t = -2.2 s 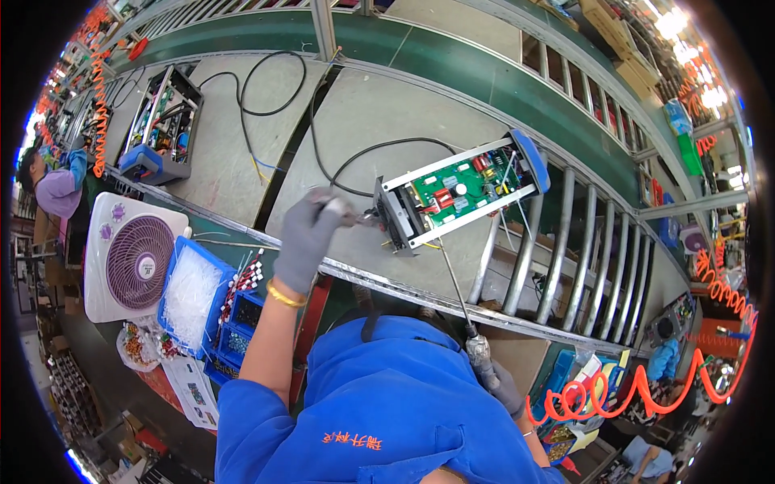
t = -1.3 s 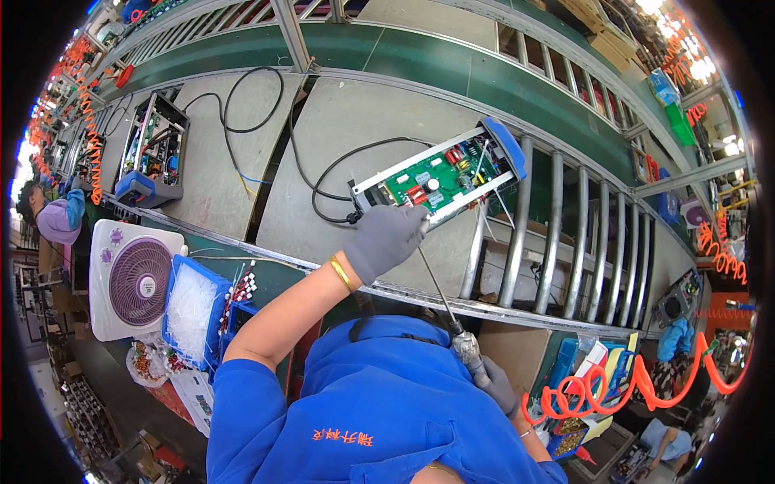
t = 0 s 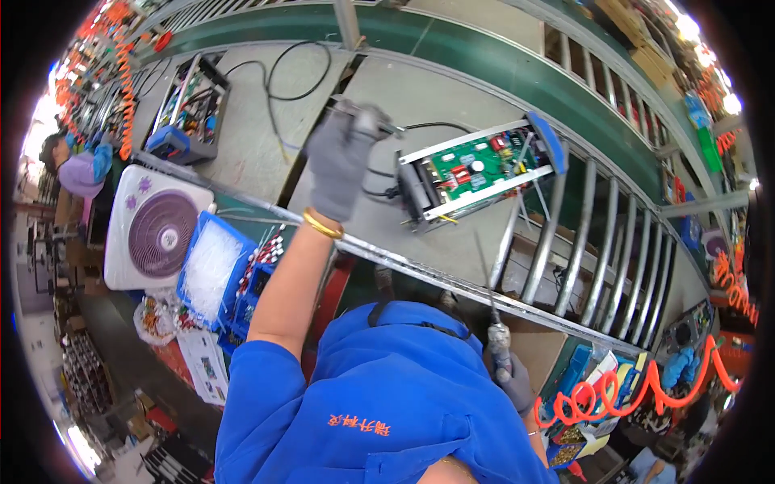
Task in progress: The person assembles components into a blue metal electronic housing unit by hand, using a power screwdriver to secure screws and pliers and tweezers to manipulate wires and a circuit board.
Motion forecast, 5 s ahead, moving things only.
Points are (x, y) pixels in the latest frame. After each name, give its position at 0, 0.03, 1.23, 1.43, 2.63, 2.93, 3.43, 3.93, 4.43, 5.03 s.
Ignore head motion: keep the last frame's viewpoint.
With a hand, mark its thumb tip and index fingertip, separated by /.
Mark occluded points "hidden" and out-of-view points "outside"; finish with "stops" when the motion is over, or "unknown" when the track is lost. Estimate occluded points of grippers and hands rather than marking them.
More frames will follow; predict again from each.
blue-fronted electronic housing unit: (478, 171) (478, 171) (499, 175) (521, 194) (532, 208) (507, 208) (508, 210) (392, 166) (438, 187) (609, 262)
pneumatic screwdriver with long bit: (500, 346) (502, 348) (512, 406) (521, 397) (545, 330) hidden hidden hidden hidden hidden
grey pallet board: (406, 163) (406, 163) (406, 163) (406, 163) (406, 163) (406, 163) (406, 163) (406, 163) (452, 157) (591, 209)
left hand: (373, 127)/(380, 123) (342, 113)/(355, 110) (424, 147)/(426, 138) (456, 158)/(455, 151) (443, 134)/(442, 130) (417, 151)/(409, 146) (419, 172)/(436, 182) (320, 122)/(337, 132) (361, 135)/(379, 147) (564, 237)/(557, 223)
right hand: (500, 371)/(493, 357) (503, 373)/(496, 362) (509, 423)/(519, 415) (516, 412)/(525, 404) (541, 309)/(550, 317) (565, 217)/(560, 206) (585, 193)/(574, 181) (485, 193)/(480, 190) (486, 259)/(494, 246) (505, 310)/(504, 308)

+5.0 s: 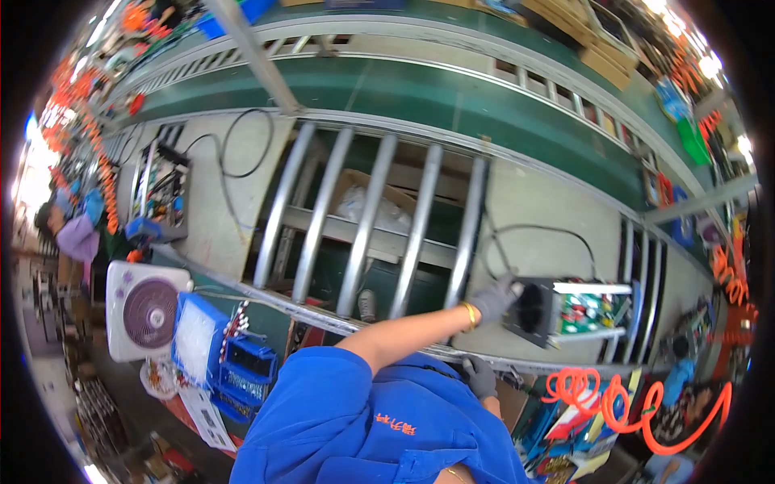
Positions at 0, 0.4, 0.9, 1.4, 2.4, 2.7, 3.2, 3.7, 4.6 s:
blue-fronted electronic housing unit: (569, 310) (640, 322) stops
blue-fronted electronic housing unit: (160, 194) (160, 194) (160, 196) (161, 193) (267, 221) (341, 243) (427, 274) (411, 320) (414, 269)
grey pallet board: (547, 254) (629, 279) stops
grey pallet board: (218, 194) (218, 194) (218, 194) (234, 190) (361, 226) (407, 236) (462, 195) stops
left hand: (518, 288)/(513, 270) (338, 244)/(333, 235) (157, 216)/(146, 213) (160, 219)/(150, 209) (284, 289)/(276, 258) (270, 215)/(272, 200) (374, 218)/(379, 210) (341, 335)/(340, 333) (325, 298)/(313, 282)
right hand: (464, 362)/(465, 358) (438, 341)/(441, 337) (357, 294)/(363, 290) (256, 230)/(251, 211) (423, 285)/(428, 257) (424, 310)/(423, 300) (515, 332)/(493, 315) (521, 270)/(492, 266) (490, 426)/(495, 418)

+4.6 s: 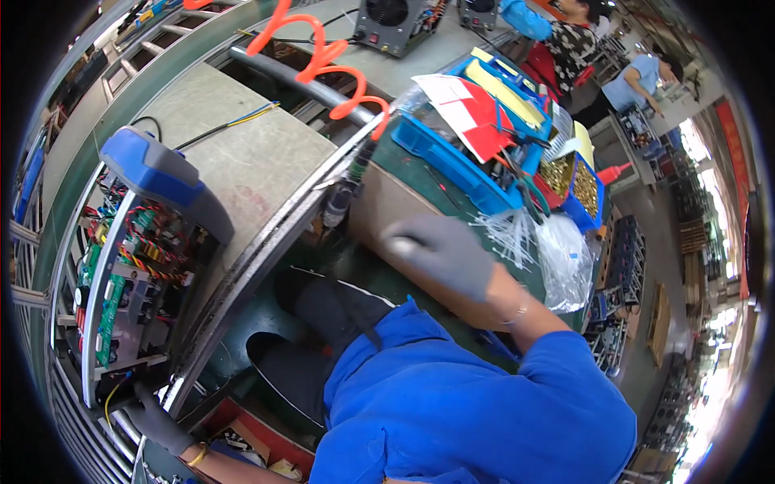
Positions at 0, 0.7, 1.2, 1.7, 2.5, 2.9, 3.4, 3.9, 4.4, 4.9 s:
blue-fronted electronic housing unit: (145, 266) (128, 278) stops
bunch of white cable ties: (503, 234) (504, 224) (561, 182) (314, 310) outside outside hidden (123, 460) (87, 312) (92, 313)
left hand: (134, 382)/(128, 383) (160, 409)/(138, 401) (268, 331)/(245, 304) (352, 300)/(315, 250) outside outside unknown
right hand: (396, 250)/(392, 238) (494, 213)/(495, 209) (571, 170)/(565, 167) (333, 282)/(334, 285) (260, 332)/(250, 328) (278, 324)/(270, 318) (279, 345)/(270, 339) (260, 334)/(249, 324) (179, 292)/(157, 276) (151, 298)/(154, 295)

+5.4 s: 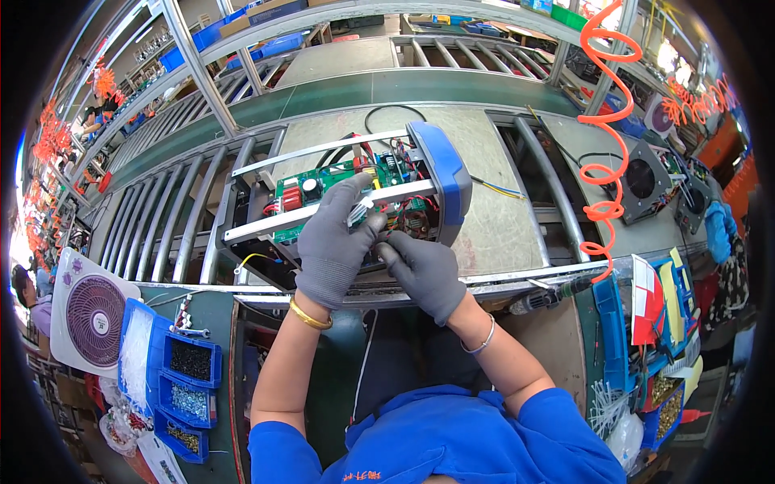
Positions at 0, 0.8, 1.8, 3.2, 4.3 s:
bunch of white cable ties: (358, 213) (386, 237) (360, 234) stops
left hand: (382, 218)/(369, 178) (401, 233)/(393, 219) (379, 220)/(353, 206) (377, 211)/(357, 222) (374, 216)/(368, 213)
right hand: (382, 251)/(383, 241) (404, 250)/(401, 243) (420, 203)/(421, 155) (419, 199)/(422, 160) (391, 203)/(384, 178)

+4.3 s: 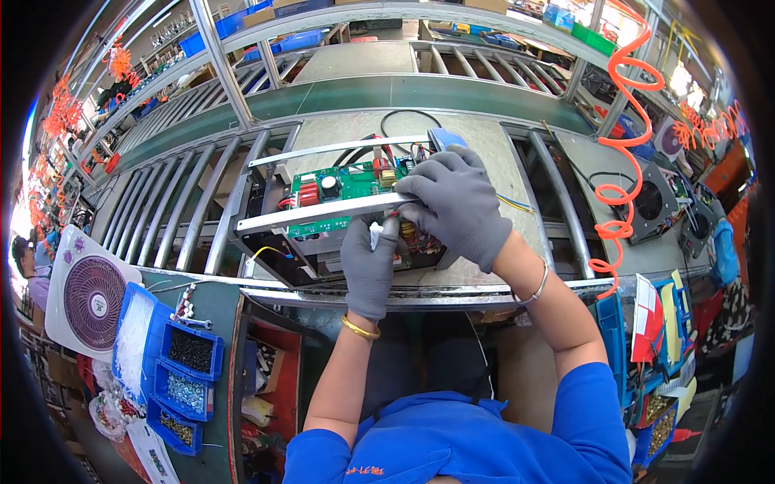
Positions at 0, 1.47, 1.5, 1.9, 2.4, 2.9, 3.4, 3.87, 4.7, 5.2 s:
bunch of white cable ties: (375, 234) (372, 237) (372, 237) (371, 235) (371, 233) (360, 229) (354, 221) (359, 257) (361, 249) (367, 239)
single white cable tie: hidden (435, 250) (435, 249) (423, 253) (427, 258) (415, 233) (405, 222) (398, 221) (399, 231) (387, 244)
left hand: (394, 219)/(387, 216) (394, 222)/(389, 228) (394, 222)/(389, 229) (389, 221)/(384, 234) (393, 220)/(384, 238) (386, 220)/(385, 205) (379, 214)/(381, 201) (368, 236)/(369, 222) (387, 239)/(395, 237) (388, 230)/(379, 226)
right hand: (413, 208)/(409, 182) (467, 286)/(469, 284) (469, 287)/(471, 285) (454, 294)/(457, 293) (447, 297)/(451, 298) (430, 255)/(439, 256) (422, 240)/(432, 240) (408, 237)/(417, 235) (408, 250)/(412, 245) (389, 276)/(390, 266)

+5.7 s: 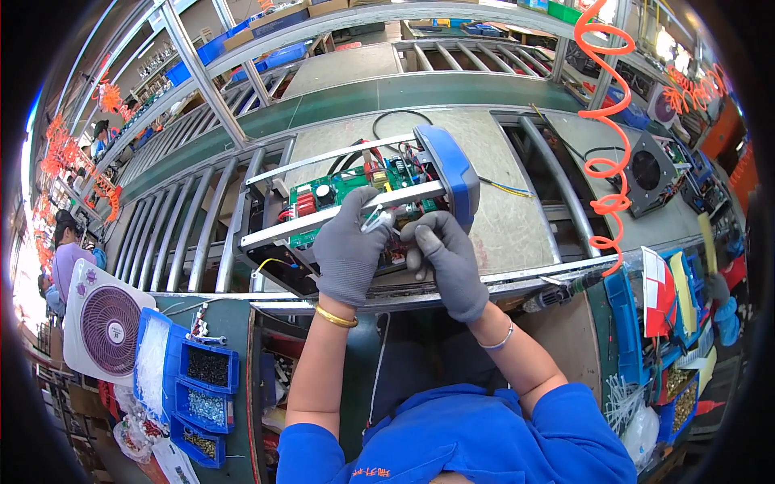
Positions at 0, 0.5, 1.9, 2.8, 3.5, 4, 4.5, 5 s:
bunch of white cable ties: (377, 221) (362, 224) (413, 200) (393, 172) (389, 165) (387, 165) (397, 165) (399, 163)
single white cable tie: (395, 236) (394, 260) stops
single white cable tie: hidden hidden hidden hidden (413, 149) (421, 152) (406, 156) (406, 205)
left hand: (390, 218)/(375, 194) (383, 217)/(367, 188) (391, 211)/(409, 173) (395, 200)/(405, 161) (395, 191)/(397, 171) (396, 184)/(392, 161) (412, 182)/(405, 183) (412, 178)/(400, 182)
right hand: (421, 232)/(414, 232) (431, 244)/(421, 240) (413, 237)/(408, 239) (396, 214)/(396, 223) (439, 128)/(430, 141) (430, 90)/(431, 102) (399, 129)/(407, 139) (409, 224)/(408, 233)

